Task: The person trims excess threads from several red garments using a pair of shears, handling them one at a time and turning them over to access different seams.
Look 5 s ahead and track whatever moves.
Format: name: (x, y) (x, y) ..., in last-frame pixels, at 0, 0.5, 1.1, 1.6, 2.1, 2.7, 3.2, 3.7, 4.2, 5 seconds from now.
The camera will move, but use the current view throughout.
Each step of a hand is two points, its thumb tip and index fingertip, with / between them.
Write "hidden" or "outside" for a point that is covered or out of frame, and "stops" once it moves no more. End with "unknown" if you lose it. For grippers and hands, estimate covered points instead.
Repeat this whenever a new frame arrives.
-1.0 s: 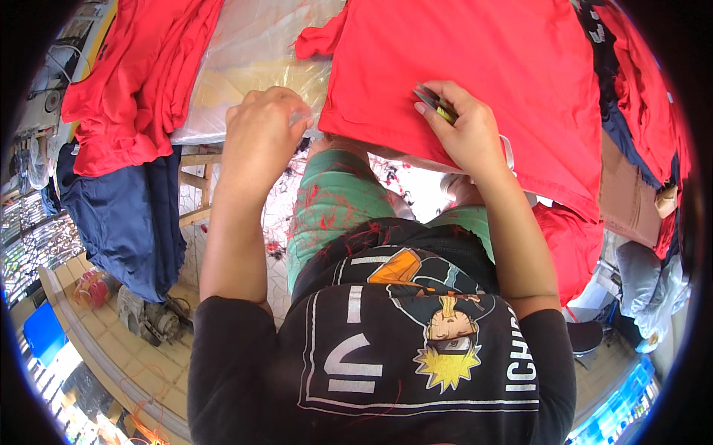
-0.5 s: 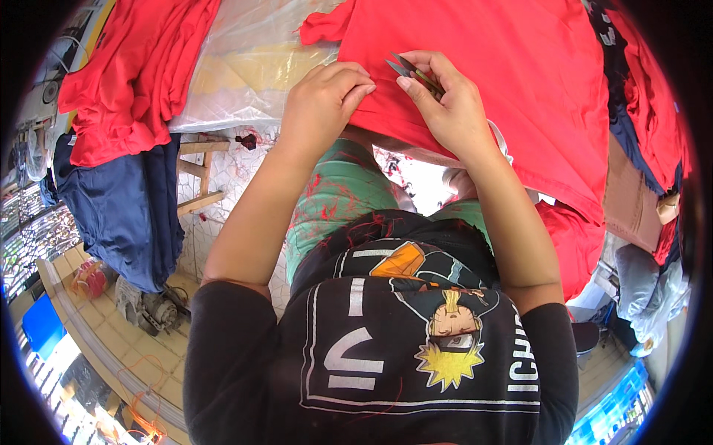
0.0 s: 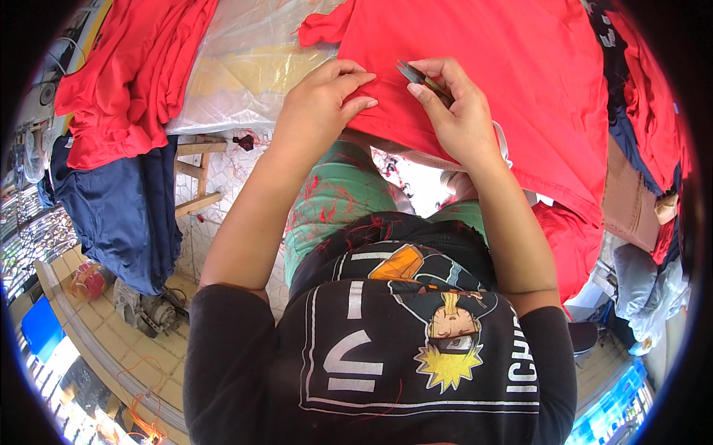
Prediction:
small thread snips with yellow handle: (426, 83) (423, 88) (423, 88) (410, 98) (398, 89) (426, 151) (433, 143) (434, 143) (434, 142) (356, 120)
left hand: (370, 101)/(370, 76) (367, 90)/(365, 76) (363, 101)/(364, 83) (360, 83)/(356, 77) (353, 85)/(351, 78) (333, 130)/(330, 116) (323, 122)/(317, 108) (293, 141)/(281, 135) (324, 120)/(316, 117) (327, 134)/(326, 124)
right hand: (412, 86)/(418, 69) (411, 91)/(414, 73) (412, 91)/(414, 74) (405, 104)/(403, 89) (401, 93)/(399, 80) (424, 155)/(423, 137) (434, 146)/(428, 131) (438, 148)/(430, 132) (435, 150)/(431, 133) (367, 127)/(362, 109)

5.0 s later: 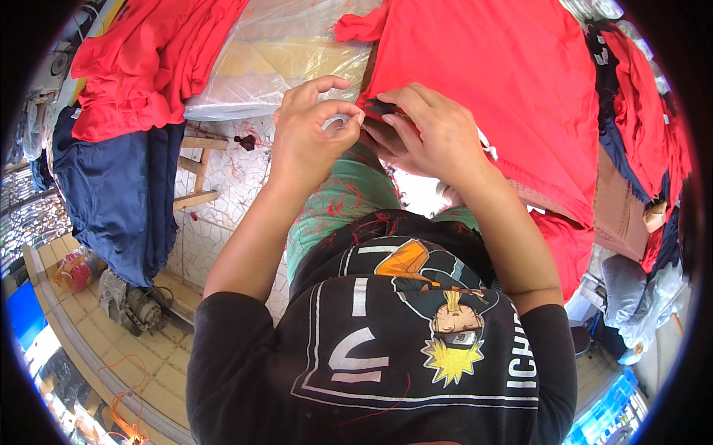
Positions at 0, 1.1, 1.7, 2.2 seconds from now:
red T-shirt: (481, 72) (506, 83) (513, 83) (495, 82)
small thread snips with yellow handle: (383, 111) (574, 133) (540, 147) (585, 101)
left hand: (353, 122)/(353, 113) (357, 46)/(354, 38) (360, 14)/(379, 20) (380, 41)/(381, 36)
right hand: (392, 118)/(390, 101) (561, 132)/(563, 119) (530, 142)/(529, 131) (566, 81)/(570, 82)

